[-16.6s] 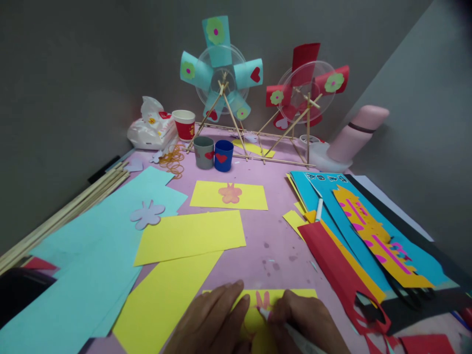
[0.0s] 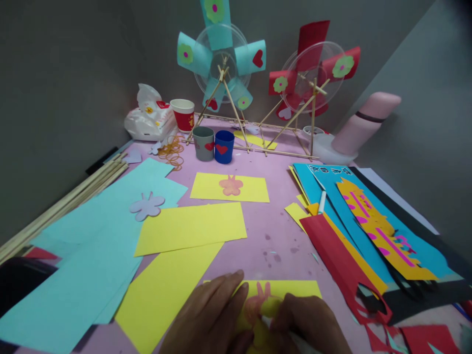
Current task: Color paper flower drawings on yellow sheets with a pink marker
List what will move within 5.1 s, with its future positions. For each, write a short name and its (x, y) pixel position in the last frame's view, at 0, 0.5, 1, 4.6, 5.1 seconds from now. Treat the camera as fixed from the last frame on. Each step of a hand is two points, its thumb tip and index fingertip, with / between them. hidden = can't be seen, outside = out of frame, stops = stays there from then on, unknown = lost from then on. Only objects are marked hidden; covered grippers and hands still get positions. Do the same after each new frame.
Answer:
left hand: (251, 323)/(246, 287) (254, 329)/(247, 289) (248, 329)/(254, 293) (249, 336)/(255, 296) (248, 330)/(252, 294)

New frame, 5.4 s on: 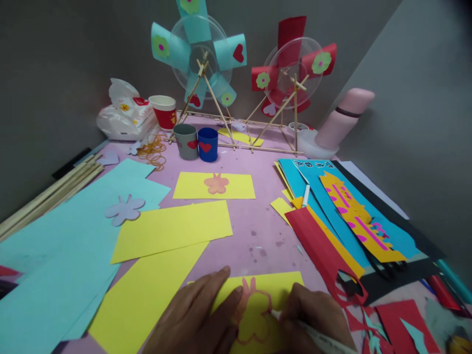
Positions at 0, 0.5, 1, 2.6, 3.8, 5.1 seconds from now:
pink marker with white barrel: hidden (313, 327) (310, 326) (292, 327) (304, 327) hidden

